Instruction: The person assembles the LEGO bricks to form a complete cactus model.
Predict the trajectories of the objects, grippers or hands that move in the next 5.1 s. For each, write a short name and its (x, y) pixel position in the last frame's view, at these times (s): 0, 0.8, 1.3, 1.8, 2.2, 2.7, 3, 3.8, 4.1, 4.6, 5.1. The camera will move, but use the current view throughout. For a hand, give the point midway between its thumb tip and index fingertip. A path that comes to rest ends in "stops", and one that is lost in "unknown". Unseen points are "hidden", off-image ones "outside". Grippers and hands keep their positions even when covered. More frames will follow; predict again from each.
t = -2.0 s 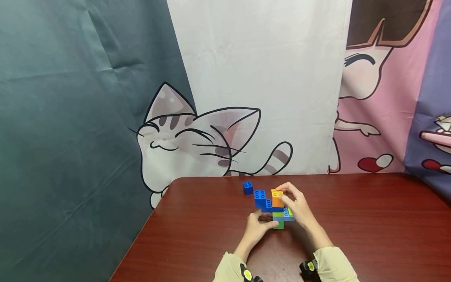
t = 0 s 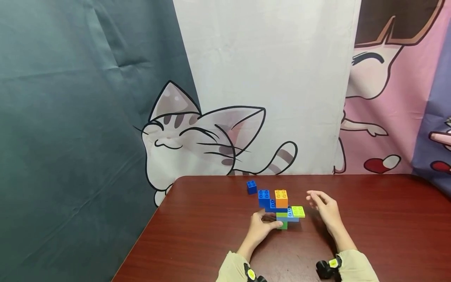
blue square LEGO brick: hidden (288, 206) (286, 205) (287, 206) (287, 202) (290, 197) (296, 195) (306, 199) (303, 200) stops
right hand: (310, 192) (292, 201) (285, 201) (283, 206) (288, 204) (291, 196) (300, 192) (311, 193) (306, 194) (302, 196) (298, 196)

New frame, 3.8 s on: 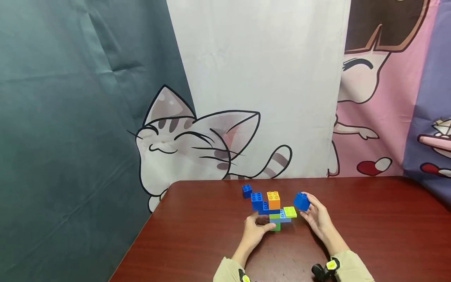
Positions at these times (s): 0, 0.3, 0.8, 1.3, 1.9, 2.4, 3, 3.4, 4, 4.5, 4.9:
left hand: (274, 221) (273, 220) (269, 219) (272, 221) (272, 220) (272, 220) (272, 221) (271, 219) (244, 202) (242, 190) (245, 191)
right hand: (306, 195) (301, 197) (297, 198) (293, 198) (292, 200) (294, 201) stops

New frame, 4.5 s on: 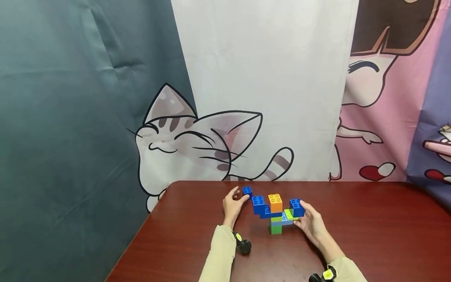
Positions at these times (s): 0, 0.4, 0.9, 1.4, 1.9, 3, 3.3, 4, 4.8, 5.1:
blue square LEGO brick: (247, 193) (247, 192) (242, 193) (232, 196) (233, 196) (263, 179) (274, 189) (276, 191) stops
left hand: (242, 191) (245, 193) (240, 195) (231, 199) (229, 196) (261, 177) (274, 187) (276, 190) stops

